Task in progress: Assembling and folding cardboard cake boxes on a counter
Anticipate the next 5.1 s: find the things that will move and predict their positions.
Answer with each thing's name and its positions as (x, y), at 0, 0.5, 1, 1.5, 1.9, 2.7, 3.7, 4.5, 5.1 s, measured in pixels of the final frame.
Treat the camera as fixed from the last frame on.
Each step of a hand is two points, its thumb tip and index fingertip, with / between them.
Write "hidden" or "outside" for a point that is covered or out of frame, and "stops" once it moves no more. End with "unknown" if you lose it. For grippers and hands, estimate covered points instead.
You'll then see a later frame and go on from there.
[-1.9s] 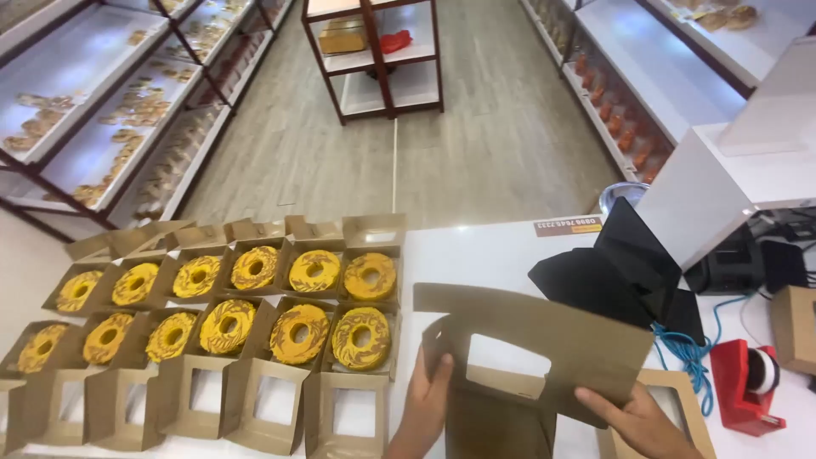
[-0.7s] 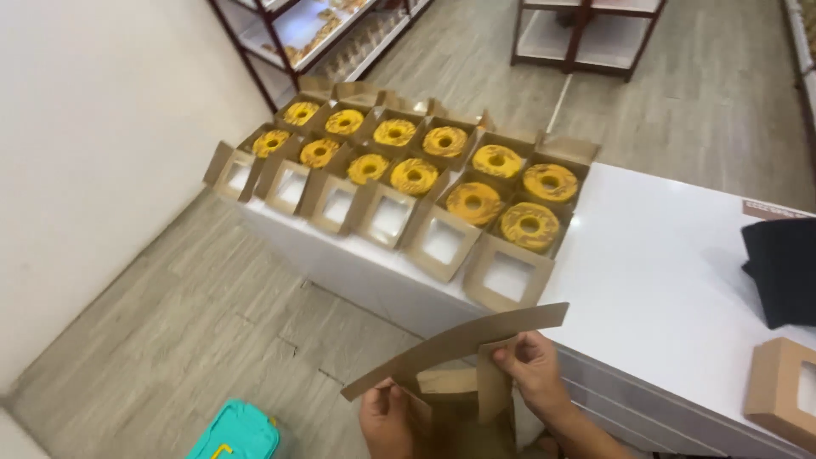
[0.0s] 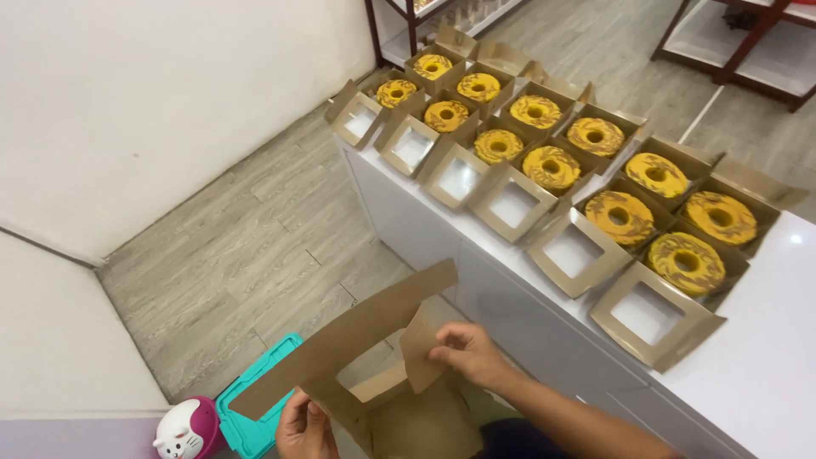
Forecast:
brown cake box with window lid, folded from flat card: (383, 376) (329, 224) (374, 183) (388, 177) (441, 254) outside outside outside outside
right hand: (427, 351)/(436, 353) (373, 217)/(383, 216) (408, 174)/(414, 181) (417, 195)/(416, 189) (470, 304)/(468, 302) outside outside outside outside

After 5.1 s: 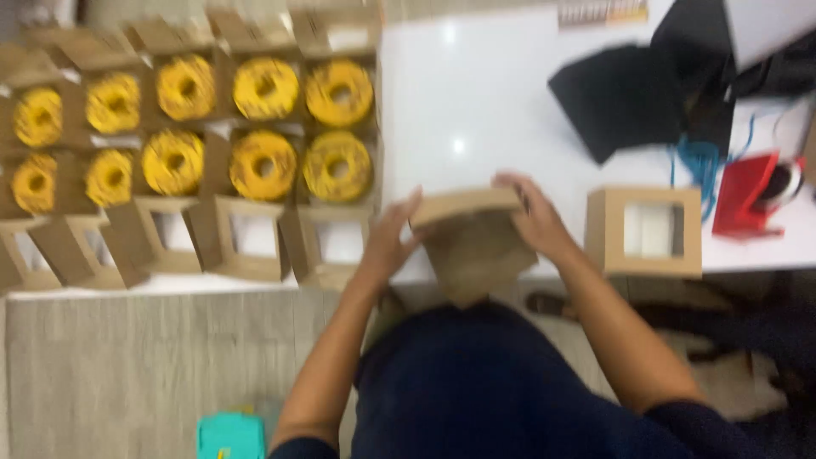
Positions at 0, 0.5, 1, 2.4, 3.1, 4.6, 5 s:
brown cake box with window lid, folded from flat card: (474, 240) (465, 230) (439, 236) (515, 219) (517, 212) (510, 235) (511, 244)
left hand: (424, 230)/(417, 183) (426, 230)/(416, 176) (415, 242)/(412, 189) (454, 186)/(444, 122) (517, 197)/(518, 195) (514, 241)/(521, 227) (521, 243)/(525, 240)
right hand: (508, 205)/(499, 174) (531, 200)/(515, 165) (487, 225)/(499, 205) (541, 225)/(568, 176) (549, 206)/(547, 205) (546, 235)/(544, 229) (551, 236)/(540, 230)

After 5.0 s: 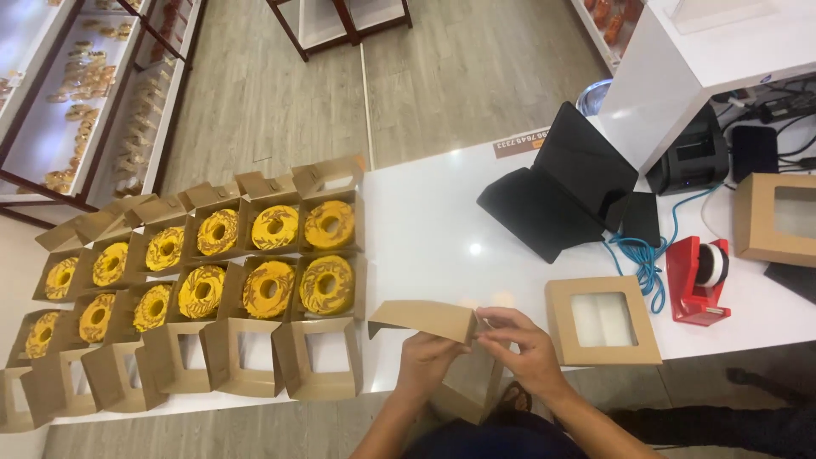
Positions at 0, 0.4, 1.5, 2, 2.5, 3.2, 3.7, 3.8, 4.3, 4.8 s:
brown cake box with window lid, folded from flat card: (453, 351) (436, 333) (392, 350) (378, 342) (429, 370) (517, 326) (510, 373) (493, 373) (447, 394) (461, 419)
left hand: (467, 349)/(469, 345) (459, 347)/(461, 345) (400, 361)/(410, 335) (388, 396)/(407, 354) (393, 312)/(378, 267) (453, 341)/(476, 330) (442, 354)/(447, 345) (430, 355)/(434, 345) (388, 364)/(394, 366) (404, 393)/(411, 390)
right hand: (482, 340)/(473, 335) (470, 351)/(461, 341) (400, 350)/(410, 345) (386, 384)/(411, 363) (488, 360)/(524, 346) (553, 385)/(527, 351) (484, 363)/(479, 373) (448, 362)/(448, 368) (402, 388)/(402, 388) (406, 401)/(410, 396)

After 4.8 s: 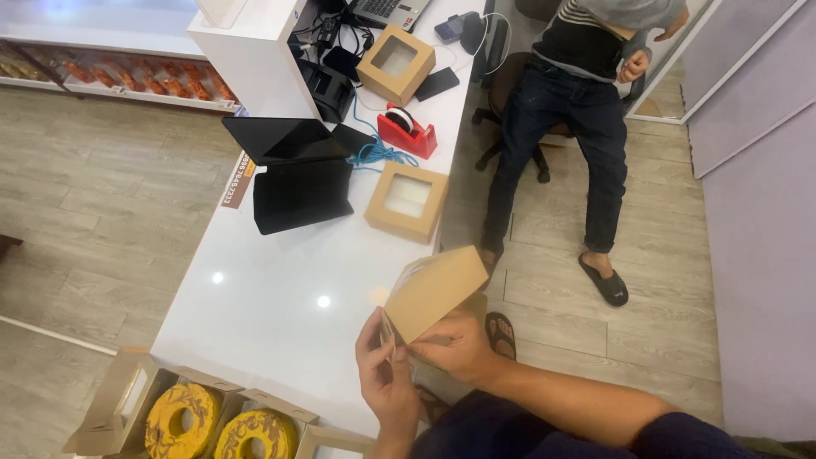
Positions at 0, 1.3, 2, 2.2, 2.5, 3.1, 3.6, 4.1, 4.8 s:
brown cake box with window lid, folded from flat card: (433, 300) (497, 281) outside outside outside outside (485, 299) (469, 209) (437, 230)
left hand: (396, 350)/(396, 341) (468, 351)/(469, 351) outside outside outside outside (477, 330)/(471, 336) (464, 234)/(461, 233) (424, 248)/(419, 252)
right hand: (402, 345)/(399, 339) (499, 343)/(490, 334) outside outside outside outside (484, 323)/(487, 317) (472, 229)/(474, 224) (435, 244)/(439, 248)

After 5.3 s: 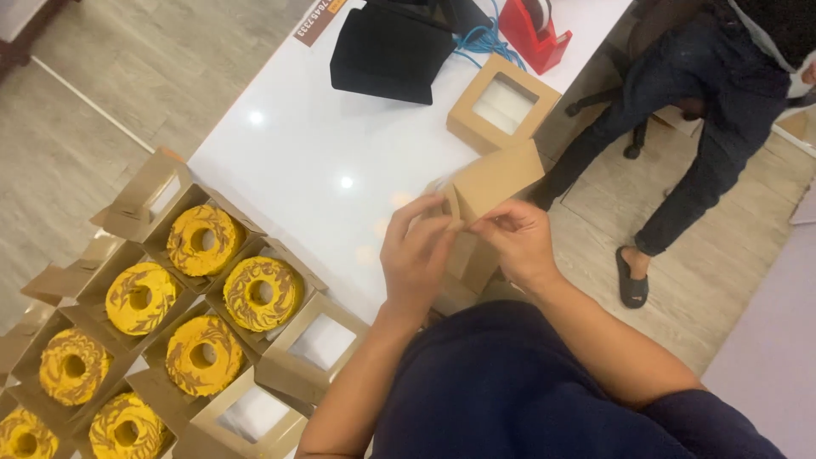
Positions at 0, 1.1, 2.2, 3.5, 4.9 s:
brown cake box with window lid, folded from flat card: (482, 210) (450, 209) (365, 216) (388, 204) (388, 204)
brown window box of white paper liners: (502, 106) (502, 106) (502, 106) (502, 106) (506, 131)
left hand: (462, 228)/(450, 223) (384, 313)/(353, 272) (263, 211)/(229, 186) (397, 229)/(400, 221) (510, 151)/(461, 160)
right hand: (472, 223)/(477, 224) (415, 275)/(420, 265) (446, 179)/(409, 86) (578, 106)/(578, 94) (542, 115)/(540, 114)

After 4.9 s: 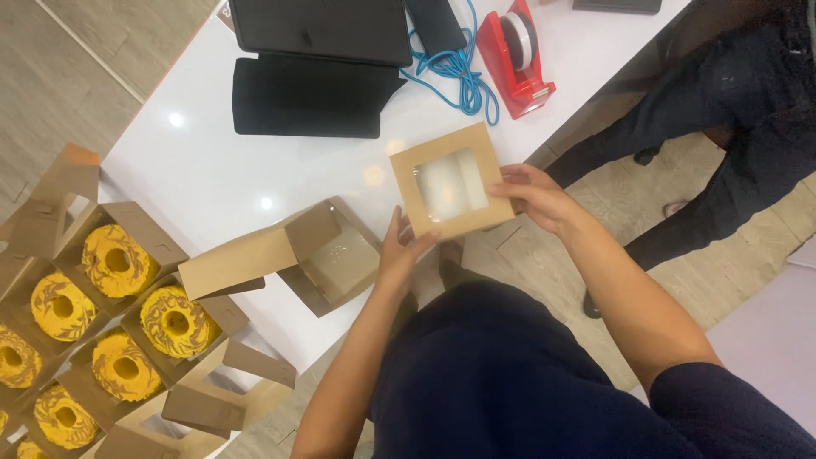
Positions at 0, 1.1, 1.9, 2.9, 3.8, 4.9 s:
brown window box of white paper liners: (451, 185) (445, 201) (446, 211) (448, 211) (430, 170) (421, 182)
white paper liner sheet: hidden hidden (436, 190) (423, 194) (505, 182) (343, 273)
left hand: (439, 226)/(397, 208) (433, 271)/(439, 254) (433, 271)/(437, 253) (430, 294)/(426, 246) (405, 194)/(369, 176) (293, 314)/(275, 294)
right hand: (486, 187)/(498, 168) (457, 202)/(438, 180) (473, 190)/(424, 198) (421, 183)/(428, 190) (512, 177)/(511, 154) (352, 256)/(361, 231)

